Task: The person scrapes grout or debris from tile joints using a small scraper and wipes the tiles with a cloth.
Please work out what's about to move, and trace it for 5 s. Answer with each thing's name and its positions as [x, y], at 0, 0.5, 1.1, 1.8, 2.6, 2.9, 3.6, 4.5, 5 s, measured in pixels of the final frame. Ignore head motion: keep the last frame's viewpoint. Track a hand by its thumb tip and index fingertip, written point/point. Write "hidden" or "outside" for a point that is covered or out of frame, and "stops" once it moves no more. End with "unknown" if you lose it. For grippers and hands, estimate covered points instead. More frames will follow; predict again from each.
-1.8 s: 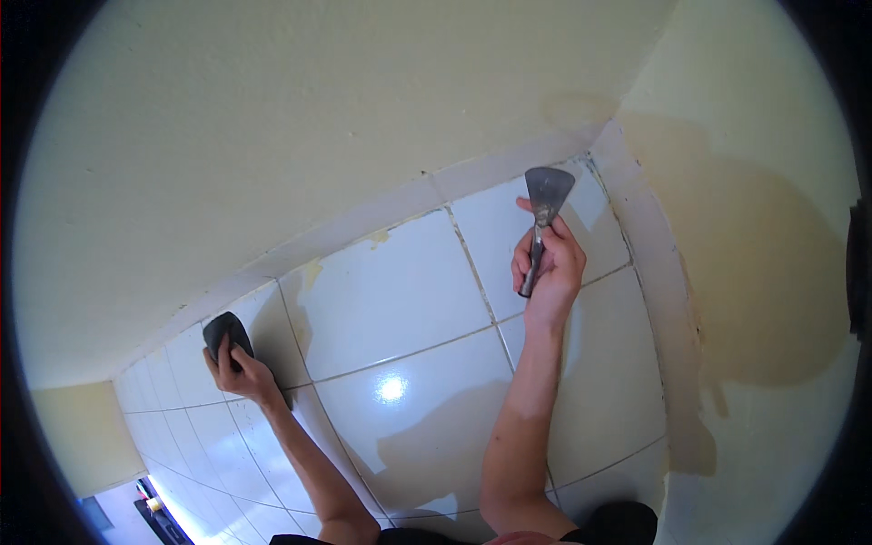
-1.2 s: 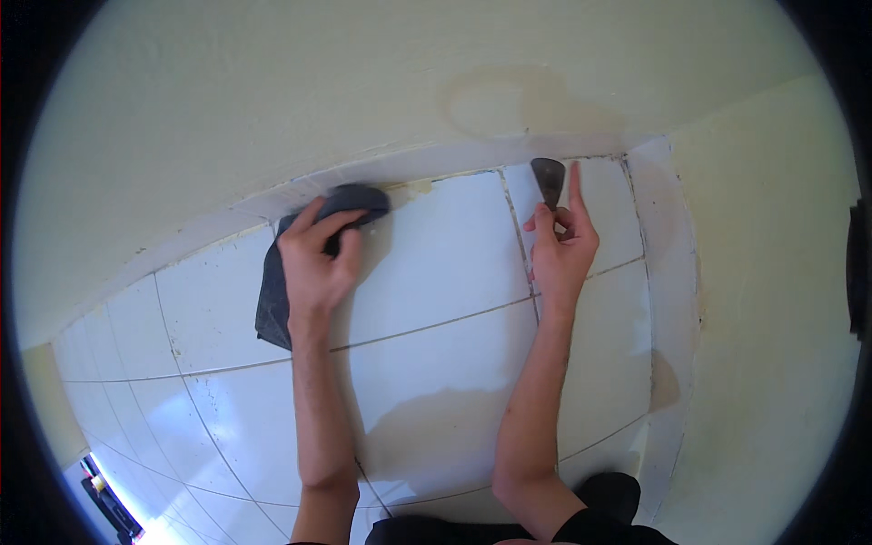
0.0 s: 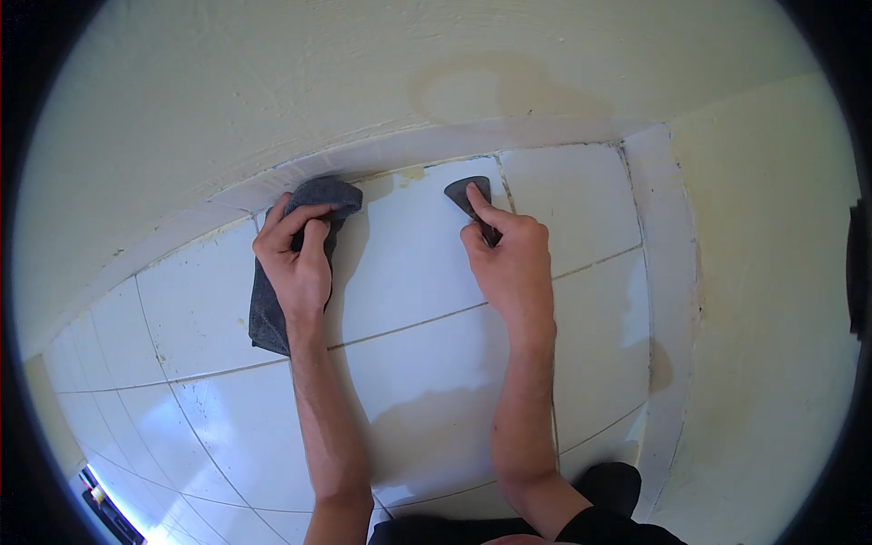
small metal scraper: [477, 207] [464, 202] [466, 206] [476, 195] [468, 191] [468, 191] [461, 199] [449, 205] [445, 197]
right hand: [468, 227]/[466, 195] [460, 221]/[459, 186] [467, 228]/[463, 190] [479, 215]/[473, 184] [473, 216]/[465, 179] [471, 223]/[463, 187] [461, 220]/[453, 192] [452, 227]/[442, 202] [455, 222]/[444, 192]

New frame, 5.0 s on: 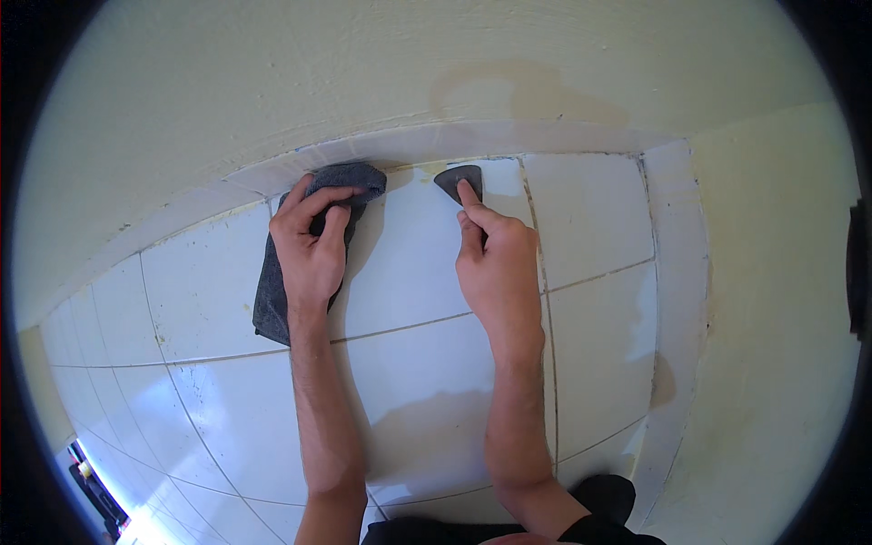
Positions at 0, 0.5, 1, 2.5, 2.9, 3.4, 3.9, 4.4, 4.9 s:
small metal scraper: [466, 196] [467, 196] [508, 215] [588, 195] [580, 192] [594, 191] [603, 192] [594, 192] [585, 192]
dark gray cloth: [300, 241] [299, 243] [300, 242] [389, 246] [308, 231] [392, 237] [366, 256] [337, 278] [338, 266]
left hand: [337, 207]/[350, 189] [337, 208]/[350, 190] [338, 207]/[353, 191] [484, 231]/[495, 196] [348, 203]/[342, 186] [483, 208]/[484, 176] [393, 251]/[415, 223] [326, 222]/[340, 194] [368, 258]/[409, 210]
right hand: [475, 222]/[465, 192] [471, 219]/[468, 184] [519, 238]/[516, 203] [591, 226]/[578, 181] [582, 219]/[573, 180] [596, 218]/[580, 175] [600, 221]/[589, 178] [592, 220]/[583, 177] [583, 223]/[575, 174]

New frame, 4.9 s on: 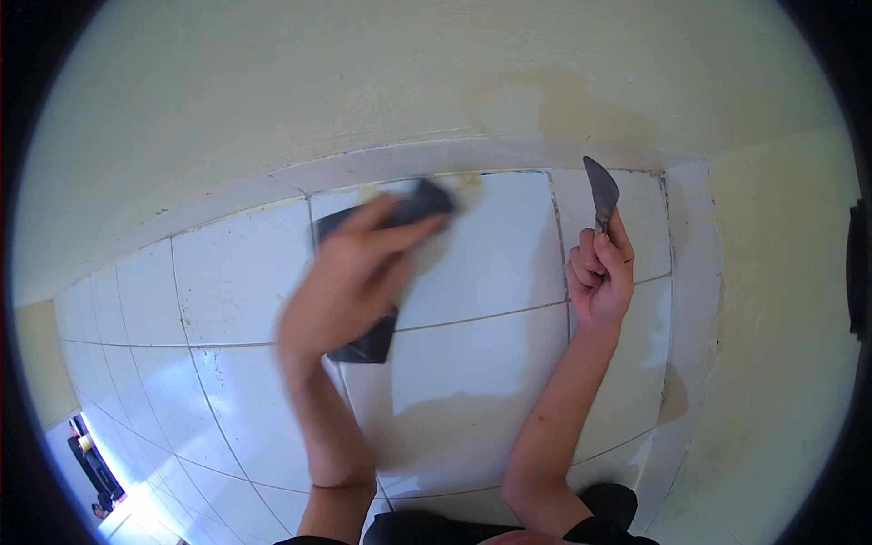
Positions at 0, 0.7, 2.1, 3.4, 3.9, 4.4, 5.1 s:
small metal scraper: [604, 206] [504, 209] [463, 222] [461, 220] [458, 215] stops
dark gray cloth: [368, 264] [327, 245] [332, 242] stops
left hand: [396, 258]/[438, 215] [339, 214]/[356, 204] [348, 217]/[366, 201] stops
right hand: [600, 236]/[595, 188] [517, 232]/[515, 197] [467, 245]/[465, 214] [463, 247]/[460, 217] [458, 248]/[459, 220] [463, 242]/[462, 217] [463, 237]/[462, 212]

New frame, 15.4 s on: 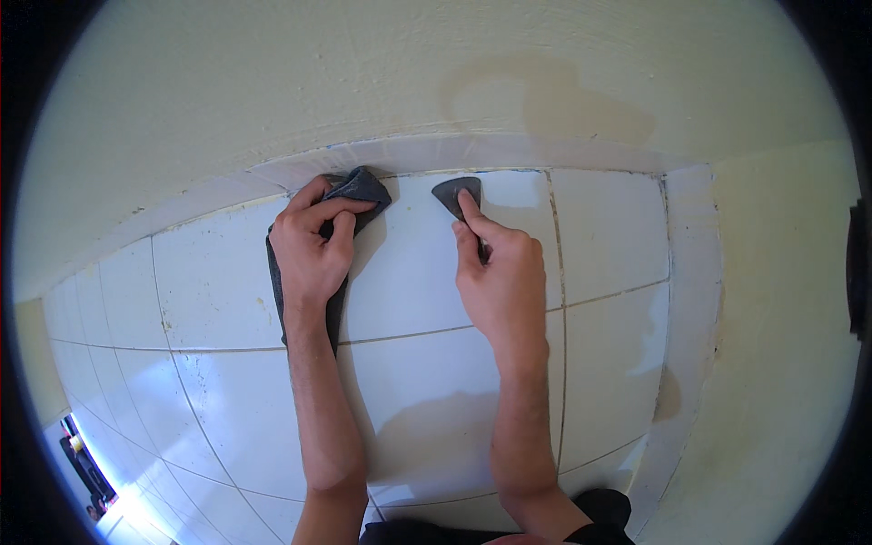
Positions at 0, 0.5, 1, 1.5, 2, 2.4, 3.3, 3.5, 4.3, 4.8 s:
dark gray cloth: [323, 237] [324, 237] [324, 238] [324, 237] [324, 237] [323, 237] [324, 238] [324, 237] [324, 236] [351, 243]
left hand: [338, 217]/[357, 198] [342, 212]/[361, 198] [339, 217]/[359, 198] [338, 218]/[358, 199] [343, 213]/[363, 197] [343, 214]/[362, 198] [344, 215]/[362, 199] [345, 214]/[362, 198] [342, 218]/[363, 199] [393, 217]/[408, 198]
right hand: [462, 227]/[460, 203] [461, 230]/[459, 207] [462, 230]/[460, 206] [467, 229]/[462, 207] [463, 217]/[464, 192] [465, 222]/[465, 212] [466, 221]/[464, 196] [469, 227]/[466, 197] [461, 233]/[463, 187] [463, 228]/[466, 185]

